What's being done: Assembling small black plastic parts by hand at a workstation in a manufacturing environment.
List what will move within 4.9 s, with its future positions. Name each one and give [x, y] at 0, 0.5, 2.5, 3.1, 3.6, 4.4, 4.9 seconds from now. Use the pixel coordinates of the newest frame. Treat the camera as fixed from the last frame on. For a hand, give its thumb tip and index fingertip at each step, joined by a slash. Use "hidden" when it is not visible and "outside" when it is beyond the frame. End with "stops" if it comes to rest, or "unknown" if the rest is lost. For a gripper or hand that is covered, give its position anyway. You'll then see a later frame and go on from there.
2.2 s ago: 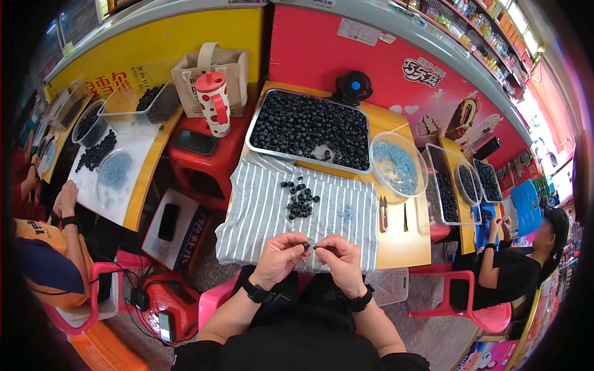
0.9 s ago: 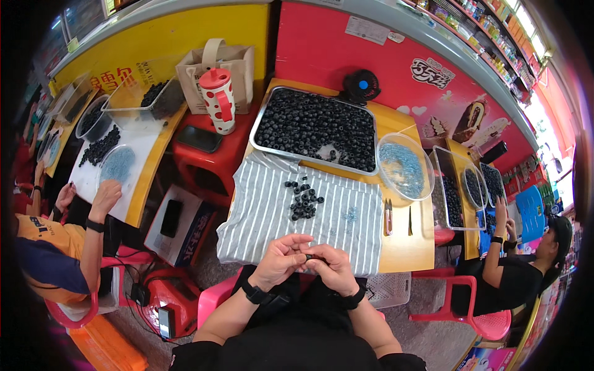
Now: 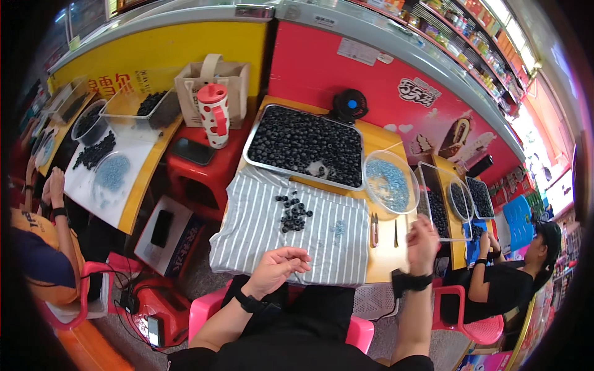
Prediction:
left hand: [297, 261]/[305, 253] [298, 262]/[305, 261] [308, 260]/[314, 258] [303, 258]/[307, 257] [308, 254]/[309, 252] stops
right hand: [417, 222]/[420, 216] [287, 233]/[285, 228] [315, 263]/[317, 261] [317, 262]/[316, 258] [316, 258]/[316, 256] stops

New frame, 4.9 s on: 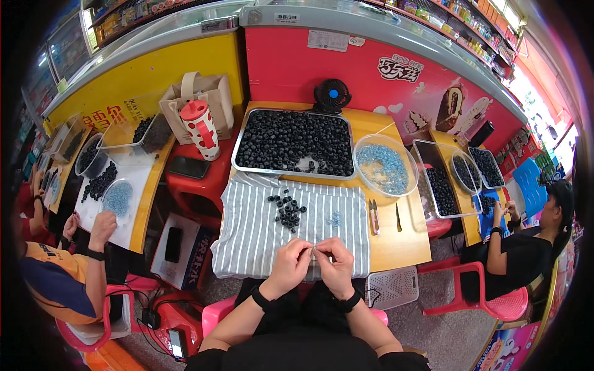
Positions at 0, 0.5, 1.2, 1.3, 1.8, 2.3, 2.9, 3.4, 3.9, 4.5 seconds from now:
small black plastic part: [311, 249] [311, 250] [313, 250] [313, 250] [314, 250] [310, 248] [306, 246] [297, 251] [298, 251] [302, 253]
left hand: [309, 251]/[310, 248] [309, 251]/[308, 249] [311, 254]/[310, 252] [311, 254]/[310, 252] [311, 251]/[309, 250] [309, 251]/[308, 249] [304, 250]/[309, 244] [292, 250]/[297, 246] [293, 249]/[300, 245] [296, 251]/[303, 249]

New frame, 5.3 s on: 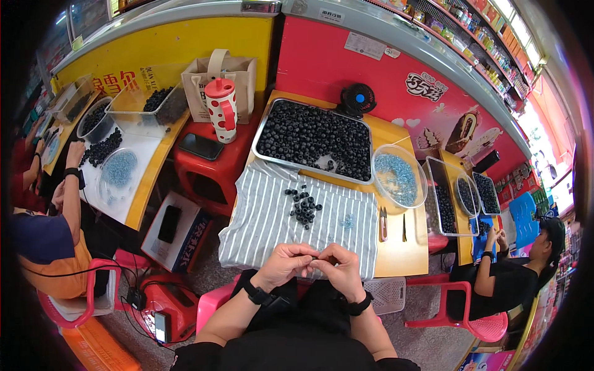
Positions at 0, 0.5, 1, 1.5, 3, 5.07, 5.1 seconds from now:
small black plastic part: [314, 258] [301, 243] [305, 244] [307, 247] [335, 249] hidden hidden
left hand: [309, 256]/[317, 252] [295, 243]/[303, 238] [300, 243]/[306, 237] [301, 247]/[307, 240] [303, 249]/[311, 234] [305, 251]/[310, 241] [305, 252]/[310, 241]
right hand: [316, 262]/[319, 260] [309, 230]/[314, 228] [313, 251]/[315, 249] [311, 252]/[313, 252] [333, 254]/[333, 245] [322, 253]/[324, 249] [321, 254]/[323, 250]

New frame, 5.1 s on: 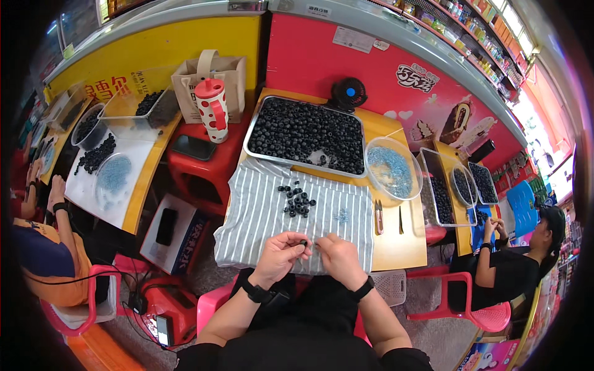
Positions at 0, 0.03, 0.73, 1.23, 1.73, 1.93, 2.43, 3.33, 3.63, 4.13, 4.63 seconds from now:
small black plastic part: [304, 243] [304, 243] [306, 245] [303, 245] [305, 246] [305, 244] [307, 248] [310, 256] [303, 254] hidden hidden
right hand: [319, 248]/[321, 245] [318, 249]/[320, 246] [310, 251]/[312, 248] [325, 245]/[325, 240] [305, 216]/[314, 215] [312, 224]/[317, 222] [308, 255]/[313, 252] [308, 263]/[306, 249] [299, 261]/[299, 248] [447, 201]/[456, 194] [305, 220]/[306, 210]

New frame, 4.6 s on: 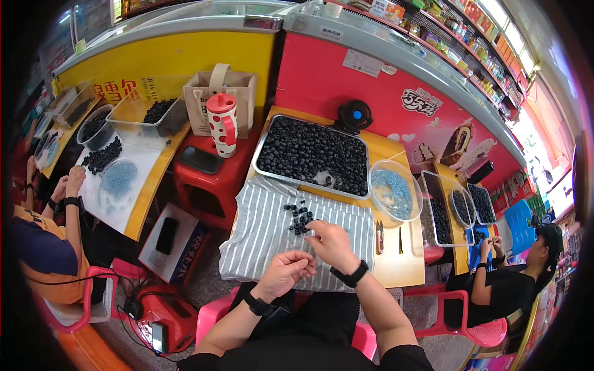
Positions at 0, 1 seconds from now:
right hand: [309, 238]/[310, 228] [332, 256]/[337, 251]

